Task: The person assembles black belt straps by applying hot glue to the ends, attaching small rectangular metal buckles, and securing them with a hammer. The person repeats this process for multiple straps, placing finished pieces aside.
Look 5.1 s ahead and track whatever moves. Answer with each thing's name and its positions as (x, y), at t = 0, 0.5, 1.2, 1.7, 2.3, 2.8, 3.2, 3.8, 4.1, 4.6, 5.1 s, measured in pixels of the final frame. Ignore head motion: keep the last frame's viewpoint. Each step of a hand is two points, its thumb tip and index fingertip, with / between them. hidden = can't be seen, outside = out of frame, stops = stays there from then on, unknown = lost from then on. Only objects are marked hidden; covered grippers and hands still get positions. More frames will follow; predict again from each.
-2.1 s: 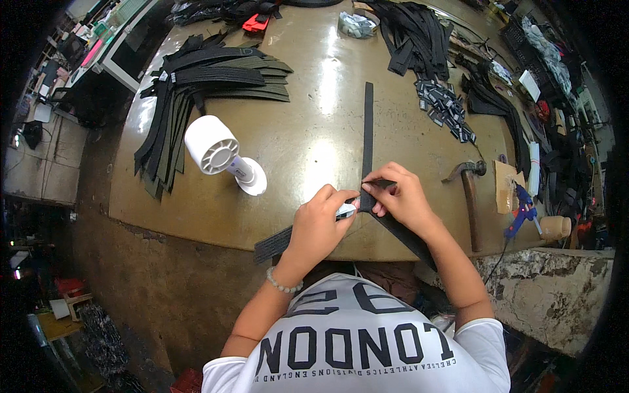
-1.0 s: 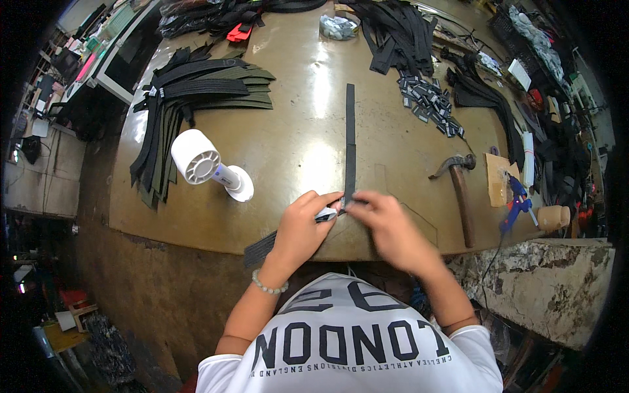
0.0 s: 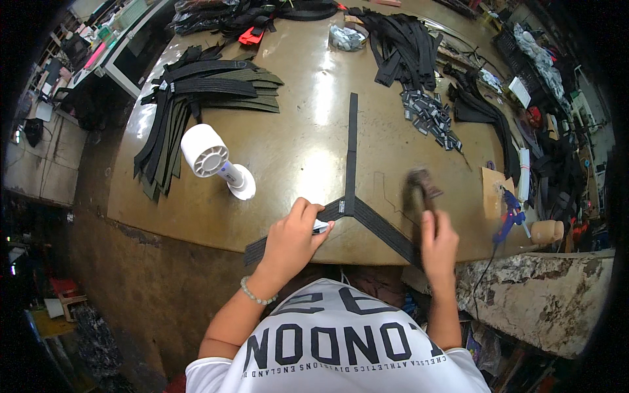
black Y-shaped strap assembly: (350, 205) (352, 180) (346, 197) (346, 198) (347, 202) stops
wooden-handled hammer: (428, 198) (462, 189) stops
blue hot glue gun: (513, 211) (513, 211) (513, 211) (513, 211) (513, 211) (516, 213) (516, 214) (398, 188) (395, 196) (441, 202) (512, 212)
small white fan: (215, 161) (215, 161) (215, 161) (215, 161) (215, 161) (211, 167) (201, 200) (205, 198) (205, 198) (205, 198) (203, 193)
bunch of white printed labels: (320, 226) (339, 226) (328, 202) (340, 209) (328, 204) (222, 196) (211, 225) (324, 220) (325, 221) (324, 221) (195, 222)
left hand: (328, 226)/(321, 213) (354, 219)/(352, 218) (337, 201)/(330, 196) (335, 210)/(349, 192) (330, 199)/(328, 181) (240, 185)/(227, 178) (227, 218)/(209, 205) (332, 218)/(335, 207) (333, 217)/(335, 206) (330, 216)/(335, 204) (215, 210)/(199, 202)
right hand: (425, 218)/(430, 216) (357, 182)/(344, 187) (364, 200)/(352, 180) (355, 227)/(348, 212) (502, 231)/(504, 244) (509, 217)/(516, 220) (508, 216)/(516, 217) (389, 200)/(404, 177) (389, 209)/(404, 185) (445, 220)/(450, 208) (465, 231)/(467, 232)

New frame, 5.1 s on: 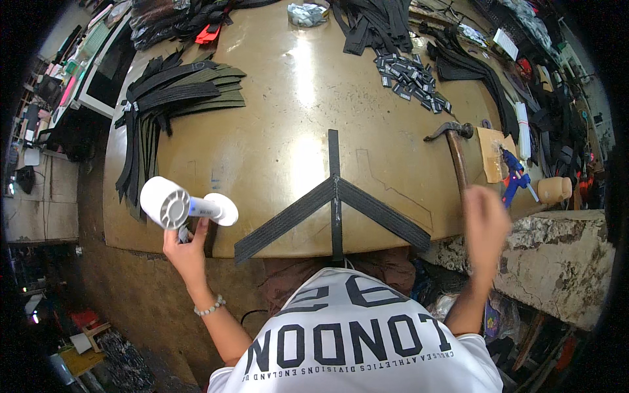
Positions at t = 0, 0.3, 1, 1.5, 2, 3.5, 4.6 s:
black Y-shaped strap assembly: (336, 187) (334, 186) (339, 173) stops
small white fan: (184, 205) (188, 191) (179, 181) stops
bunch of white printed labels: (184, 235) (208, 212) (163, 221) (303, 229) (312, 229) (300, 231) (325, 180)
single folded white label: hidden hidden hidden hidden hidden (336, 223) (344, 177)
left hand: (201, 218)/(185, 213) (229, 201)/(209, 190) (171, 210)/(167, 194) (277, 195)/(302, 198) (285, 202)/(317, 173) (335, 227)/(333, 221) (337, 178)/(325, 180)
right hand: (467, 201)/(470, 201) (372, 222)/(373, 208) (379, 204)/(379, 191) (329, 239)/(324, 236) (325, 222)/(322, 219) (348, 227)/(340, 216) (348, 178)/(357, 181)

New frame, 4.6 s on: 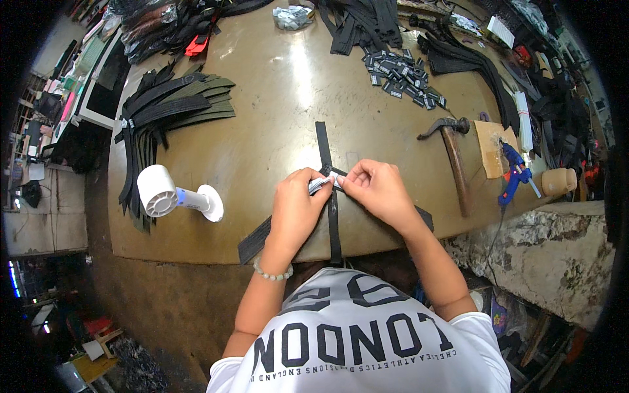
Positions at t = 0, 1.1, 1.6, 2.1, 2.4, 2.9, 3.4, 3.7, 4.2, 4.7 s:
black Y-shaped strap assembly: (329, 174) (329, 174) (332, 191) (337, 195) (332, 194) (329, 195) (328, 197) (328, 194) (335, 201) (334, 195)
wooden-handled hammer: (454, 153) (454, 153) (454, 153) (454, 153) (454, 153) (356, 212) (398, 166) (449, 154) (441, 154) (444, 155)
bunch of white printed labels: (317, 185) (313, 222) (314, 202) (323, 202) (332, 204) (296, 196) (314, 197) (319, 201) (305, 223) (280, 216)
single folded white label: (337, 181) (336, 195) (338, 190) (347, 196) (347, 196) (344, 197) (341, 198) (330, 196) (347, 204) (362, 194)
left hand: (329, 182)/(318, 185) (321, 223)/(319, 205) (326, 201)/(316, 193) (332, 201)/(321, 192) (334, 209)/(333, 186) (298, 193)/(299, 180) (334, 200)/(310, 190) (331, 200)/(314, 194) (317, 228)/(306, 213) (302, 214)/(301, 202)
right hand: (341, 181)/(351, 183) (341, 197)/(352, 198) (343, 199)/(351, 193) (342, 156)/(333, 154) (378, 116)/(386, 98) (365, 221)/(382, 218) (403, 181)/(411, 187) (450, 165)/(462, 168) (444, 167)/(459, 168) (443, 167)/(457, 168)

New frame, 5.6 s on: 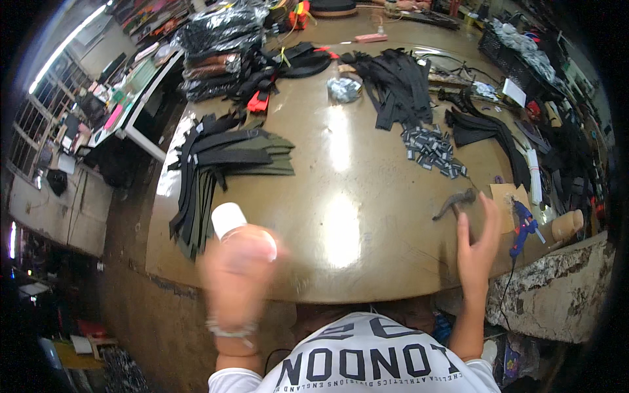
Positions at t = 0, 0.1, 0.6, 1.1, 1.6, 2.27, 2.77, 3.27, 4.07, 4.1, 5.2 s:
blue hot glue gun: (525, 222) (525, 222) (525, 222) (525, 222) (525, 222) (525, 222) (525, 222) (525, 222) (525, 222) (525, 222) (399, 228)
bunch of white printed labels: (351, 254) (353, 253) (362, 243) (347, 251) (307, 319) (305, 311) (319, 320) (340, 243) (353, 301) (352, 300) (350, 309)
narrow black strap: hidden hidden hidden hidden hidden hidden hidden (355, 189) (359, 214) stops
left hand: (241, 223)/(250, 228) (365, 251)/(365, 259) (378, 237)/(382, 236) (359, 245)/(362, 241) (300, 299)/(312, 298) (302, 278)/(309, 290) (316, 300)/(324, 312) (357, 234)/(359, 237) (362, 298)/(363, 283) (362, 298)/(363, 283) (362, 307)/(362, 292)
right hand: (462, 221)/(476, 204) (443, 249)/(450, 227) (381, 273)/(393, 247) (371, 249)/(372, 238) (411, 90)/(412, 89) (401, 82)/(405, 81) (395, 77)/(401, 78) (366, 226)/(365, 226) (350, 149)/(359, 143) (355, 148)/(363, 140) (397, 242)/(404, 217)

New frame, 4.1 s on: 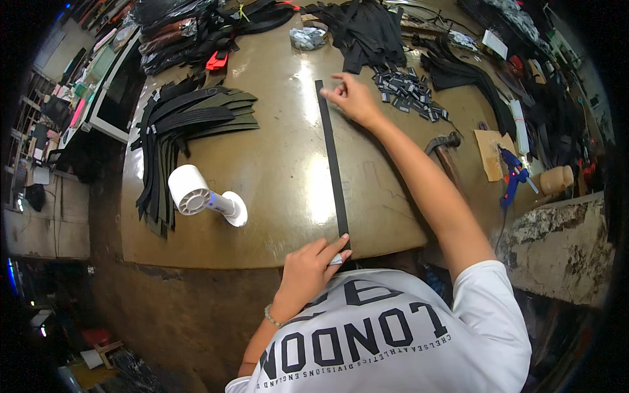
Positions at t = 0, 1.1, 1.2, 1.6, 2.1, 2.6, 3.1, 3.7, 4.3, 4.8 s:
blue hot glue gun: (515, 171) (379, 175) (379, 172) (371, 168) (511, 174) stops
bunch of white printed labels: (336, 259) (335, 269) (335, 269) (330, 268) (322, 271) (324, 272) (323, 273) (321, 272) (321, 273) (328, 270)
wide black V-shaped strap: hidden hidden hidden hidden hidden hidden (508, 26) (485, 60) (479, 79) (468, 10)
left hand: (346, 256)/(345, 239) (347, 266)/(345, 249) (347, 266)/(346, 249) (344, 266)/(341, 250) (337, 269)/(335, 252) (338, 270)/(336, 255) (338, 270)/(336, 254) (337, 271)/(334, 255) (335, 273)/(334, 256) (342, 268)/(340, 252)
right hand: (323, 94)/(332, 87) (378, 191)/(383, 163) (377, 187)/(382, 160) (390, 177)/(386, 153) (493, 171)/(496, 187) (479, 74)/(485, 79) (505, 29)/(506, 24) (482, 61)/(486, 54) (477, 75)/(481, 72) (474, 17)/(475, 12)

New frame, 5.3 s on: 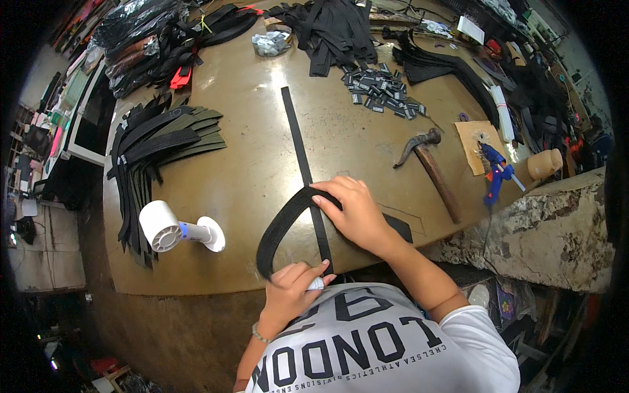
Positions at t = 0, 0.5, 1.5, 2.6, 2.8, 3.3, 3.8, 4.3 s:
blue hot glue gun: (497, 168) (497, 168) (497, 168) (346, 196) (355, 216) (500, 158) (500, 166) (500, 166)
bunch of white printed labels: (316, 284) (316, 284) (303, 222) (307, 224) (306, 226) (305, 232) (307, 230) (313, 239)
wide black V-shaped strap: (317, 194) (316, 192) (316, 199) (319, 200) (319, 200) (319, 205) (320, 203) (326, 214)
left hand: (331, 279)/(326, 263) (330, 280)/(327, 264) (305, 222)/(307, 201) (314, 216)/(307, 201) (314, 216)/(307, 201) (313, 220)/(307, 207) (314, 218)/(307, 209) (319, 229)/(313, 219)
right hand: (314, 199)/(310, 185) (320, 200)/(317, 184) (428, 178)/(446, 171) (354, 207)/(370, 176) (361, 227)/(372, 197) (498, 167)/(501, 183) (353, 98)/(363, 96) (354, 216)/(351, 212)

